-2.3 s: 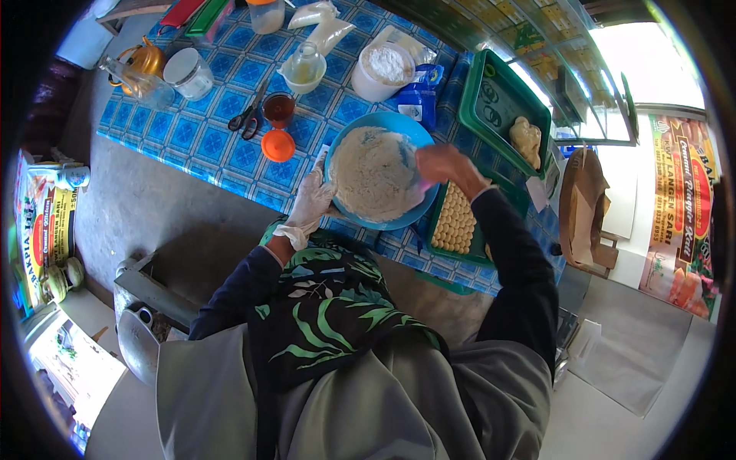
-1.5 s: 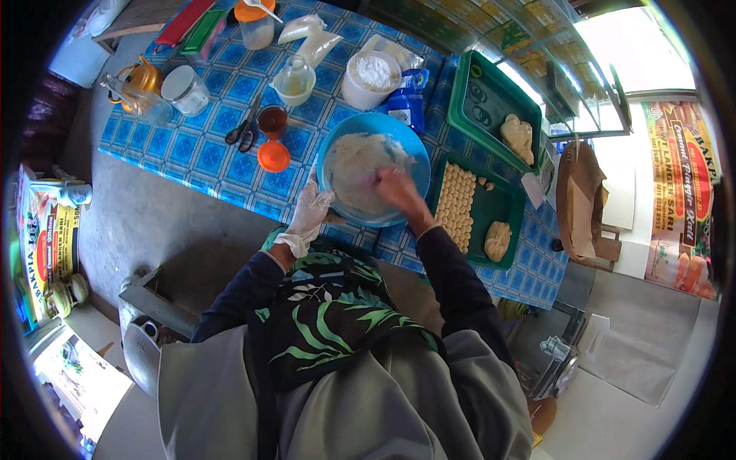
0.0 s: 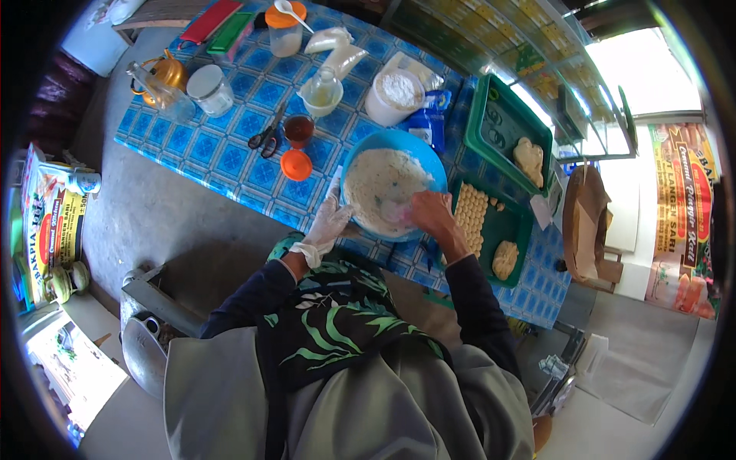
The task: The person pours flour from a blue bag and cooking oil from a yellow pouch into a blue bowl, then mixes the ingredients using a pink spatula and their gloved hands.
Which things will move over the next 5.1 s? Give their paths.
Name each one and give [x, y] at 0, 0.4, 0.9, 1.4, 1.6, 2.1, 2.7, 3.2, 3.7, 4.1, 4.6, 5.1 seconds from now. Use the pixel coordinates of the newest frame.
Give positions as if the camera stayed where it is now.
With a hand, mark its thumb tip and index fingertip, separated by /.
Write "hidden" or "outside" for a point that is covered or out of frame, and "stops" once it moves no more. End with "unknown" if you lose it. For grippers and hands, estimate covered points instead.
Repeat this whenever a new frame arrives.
pink spatula: [399, 214] [404, 217] [410, 222] [410, 222] [410, 222] [410, 222] [410, 222] [410, 222] [410, 222] [417, 195] [384, 190] [417, 179]
small clear bottle of oil: [323, 87] [323, 87] [328, 82] [400, 113] [420, 191] [435, 190] [456, 172] [333, 75] [329, 90] stops
left hand: [357, 205]/[344, 179] [327, 197]/[328, 203] [286, 201]/[296, 210] [314, 200]/[320, 206] [330, 200]/[333, 206] [347, 210]/[348, 217] [340, 204]/[342, 210] [318, 207]/[325, 211] [344, 208]/[337, 200] [359, 215]/[346, 176] [345, 213]/[333, 182] [344, 194]/[343, 155]
right hand: [404, 210]/[415, 206] [328, 102]/[348, 82] [329, 90]/[349, 76] [396, 132]/[411, 105] [422, 205]/[432, 176] [446, 209]/[458, 186] [441, 180]/[460, 153] [322, 86]/[344, 63] [405, 188]/[412, 183] [434, 208]/[432, 206] [403, 188]/[396, 181] [432, 197]/[431, 191]

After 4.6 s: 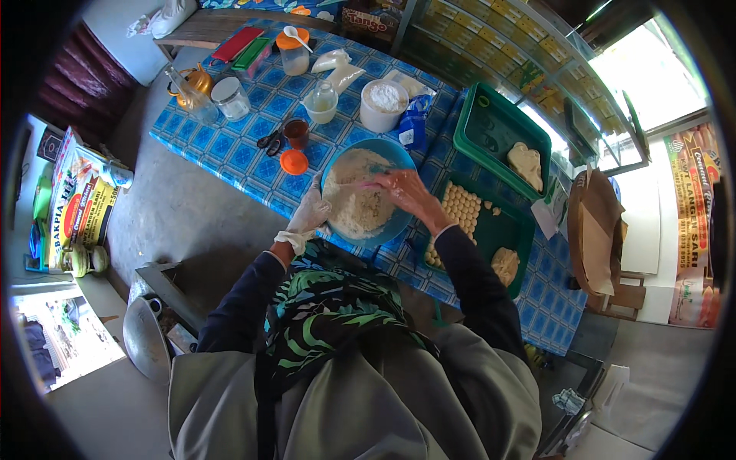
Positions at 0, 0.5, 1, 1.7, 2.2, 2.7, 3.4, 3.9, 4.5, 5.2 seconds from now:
pink spatula: [368, 187] [401, 178] [373, 230] [379, 217] [410, 196] [379, 195] [377, 211] [382, 216] [404, 189] hidden
left hand: [330, 207]/[323, 181] [331, 189]/[332, 155] [335, 194]/[337, 161] [338, 195]/[340, 176] [333, 195]/[337, 178] [336, 203]/[334, 175] [338, 198]/[337, 173] [338, 196]/[334, 172] [341, 201]/[338, 175] [340, 197]/[342, 181]
right hand: [384, 183]/[378, 177] [415, 194]/[415, 188] [376, 239]/[376, 238] [394, 221]/[390, 215] [419, 200]/[421, 201] [385, 205]/[386, 207] [383, 214]/[393, 216] [384, 214]/[395, 214] [395, 195]/[405, 201] [344, 128]/[361, 118]

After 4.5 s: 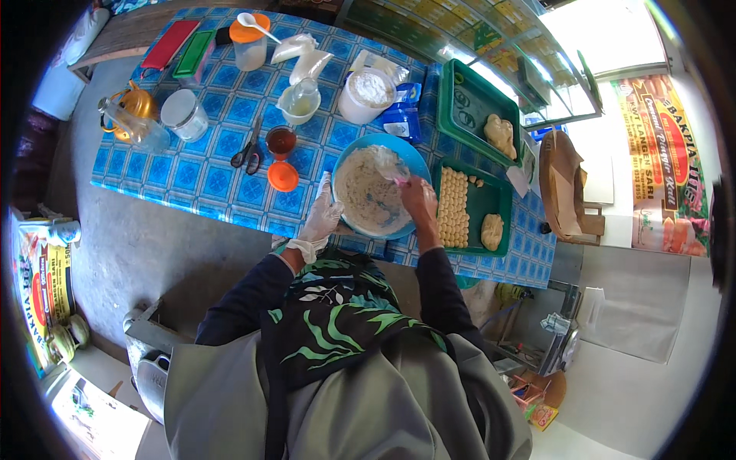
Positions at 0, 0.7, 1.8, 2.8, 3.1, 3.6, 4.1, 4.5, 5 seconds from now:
pink spatula: [399, 178] hidden [399, 212] [399, 212] [399, 212] [399, 212] [389, 213] [390, 162] [386, 162]
small clear bottle of oil: [302, 98] [302, 98] [386, 124] [411, 133] [309, 83] [296, 100] stops
left hand: [341, 205]/[327, 175] [340, 202]/[331, 180] [344, 201]/[331, 175] [343, 200]/[326, 176] [343, 202]/[324, 177] [347, 202]/[333, 183] [349, 214]/[333, 187] [347, 214]/[335, 194] [343, 217]/[335, 198]
right hand: [389, 184]/[397, 186] [331, 128]/[344, 111] [380, 144]/[396, 116] [400, 147]/[415, 120] [293, 93]/[312, 68] [373, 166]/[382, 157] [398, 214]/[401, 213] [395, 168]/[395, 168] [393, 166]/[396, 167]

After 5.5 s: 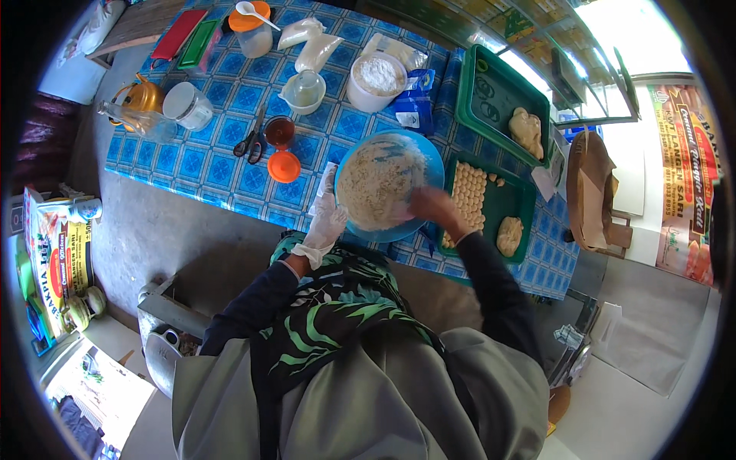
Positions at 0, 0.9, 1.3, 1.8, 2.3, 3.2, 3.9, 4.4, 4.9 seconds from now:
pink spatula: [405, 209] [402, 173] [413, 191] [379, 200] [416, 197] [390, 198] [373, 192] [362, 188] [383, 193]
left hand: [354, 204]/[334, 168] [350, 210]/[333, 171] [346, 202]/[332, 175] [345, 204]/[332, 175] [355, 210]/[356, 222] [383, 213]/[387, 221] [360, 205]/[357, 226] [349, 203]/[346, 220] [366, 212]/[359, 221]
right hand: [413, 204]/[416, 204] [404, 177]/[408, 178] [418, 190]/[423, 187] [390, 196]/[396, 193] [421, 225]/[421, 217] [392, 206]/[389, 207] [392, 176]/[392, 178] [393, 179]/[392, 177] [389, 183]/[407, 179]

